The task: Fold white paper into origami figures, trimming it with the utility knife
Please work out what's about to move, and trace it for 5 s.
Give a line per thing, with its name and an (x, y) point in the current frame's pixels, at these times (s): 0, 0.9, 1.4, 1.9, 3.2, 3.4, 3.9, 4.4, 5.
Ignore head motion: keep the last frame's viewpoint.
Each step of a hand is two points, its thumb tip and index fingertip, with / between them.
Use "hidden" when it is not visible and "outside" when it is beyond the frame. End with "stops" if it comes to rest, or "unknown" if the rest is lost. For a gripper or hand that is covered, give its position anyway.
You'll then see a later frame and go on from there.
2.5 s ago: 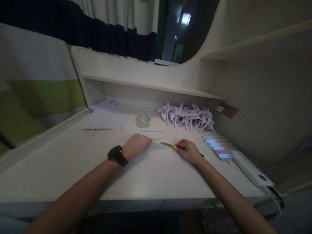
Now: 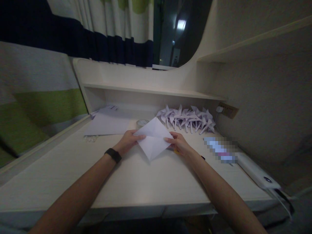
white paper folded into a triangle: (154, 138) (154, 146) (157, 156) (152, 173) (146, 166) (146, 166) (160, 152) (144, 149) (153, 153)
left hand: (147, 137)/(147, 136) (146, 138)/(146, 139) (149, 146)/(150, 143) (149, 162)/(149, 165) (145, 156)/(142, 159) (145, 156)/(142, 159) (138, 146)/(136, 149) (134, 126)/(134, 128) (152, 144)/(154, 136)
right hand: (165, 140)/(165, 137) (170, 146)/(166, 141) (165, 150)/(165, 150) (161, 162)/(161, 163) (163, 151)/(161, 151) (159, 157)/(160, 158) (170, 145)/(171, 148) (159, 156)/(155, 153) (177, 151)/(177, 149)

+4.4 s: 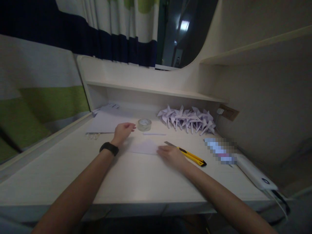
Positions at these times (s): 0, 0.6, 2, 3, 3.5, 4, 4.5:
white paper folded into a triangle: (146, 148) (155, 153) stops
yellow and black utility knife: (187, 154) (184, 151) (177, 156) (178, 157) (177, 158) stops
left hand: (136, 125)/(136, 127) (154, 143)/(155, 135) (157, 148)/(160, 143) (159, 154)/(162, 146) (161, 157)/(159, 151) (161, 156)/(160, 151) (158, 155)/(159, 146)
right hand: (161, 156)/(156, 153) (178, 151)/(177, 149) (169, 157)/(166, 155) (171, 158)/(167, 155) (170, 159)/(166, 155) stops

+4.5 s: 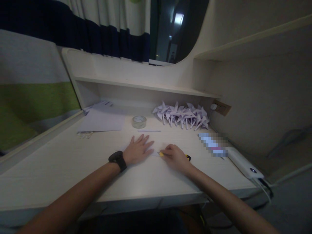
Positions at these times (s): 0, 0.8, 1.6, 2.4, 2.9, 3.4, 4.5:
white paper folded into a triangle: (150, 150) (150, 150) (150, 150) (150, 150) (150, 150) (145, 150) (142, 144)
yellow and black utility knife: (170, 155) (169, 158) (169, 158) (168, 155) (170, 157) (177, 156) (180, 150)
right hand: (163, 156)/(160, 153) (159, 165)/(155, 157) (160, 164)/(155, 156) (162, 157)/(158, 154) (165, 161)/(161, 161) (173, 160)/(169, 159) (176, 151)/(172, 149)

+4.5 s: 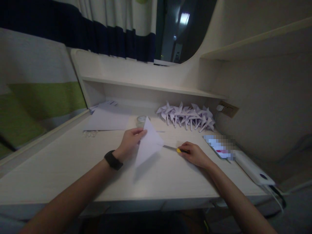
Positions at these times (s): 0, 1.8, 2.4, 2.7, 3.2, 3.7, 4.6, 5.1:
white paper folded into a triangle: (148, 144) hidden (154, 152) stops
yellow and black utility knife: (184, 151) (178, 154) (175, 154) (176, 156) (176, 156) stops
right hand: (180, 153)/(177, 151) (171, 153)/(168, 152) (168, 155)/(165, 151) (170, 156)/(166, 153) (170, 157)/(166, 153) (170, 159)/(166, 155) (168, 160)/(165, 157) (168, 161)/(166, 158)

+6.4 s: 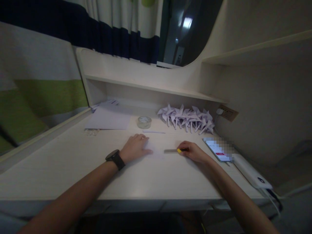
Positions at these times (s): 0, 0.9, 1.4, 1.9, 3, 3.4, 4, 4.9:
yellow and black utility knife: (185, 150) (170, 129) (183, 142) (189, 142) (190, 147) stops
left hand: (152, 150)/(150, 140) (152, 140)/(152, 144) (158, 149)/(158, 152) (158, 152)/(160, 153) (159, 160)/(162, 162) (158, 159)/(163, 159) (157, 158)/(162, 159) (158, 158)/(156, 162)
right hand: (181, 153)/(177, 151) (167, 145)/(168, 149) (166, 145)/(163, 142) (173, 146)/(174, 144) (172, 152)/(173, 152) stops

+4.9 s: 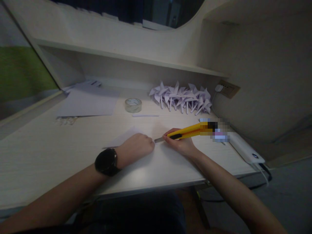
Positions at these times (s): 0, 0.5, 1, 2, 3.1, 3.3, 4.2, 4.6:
white paper folded into a triangle: (133, 141) (133, 141) (133, 141) (133, 141) (141, 141) stops
left hand: (149, 144)/(148, 148) (148, 142)/(147, 148) (149, 143)/(150, 145) (147, 143)/(150, 142) (150, 141)/(152, 140) stops

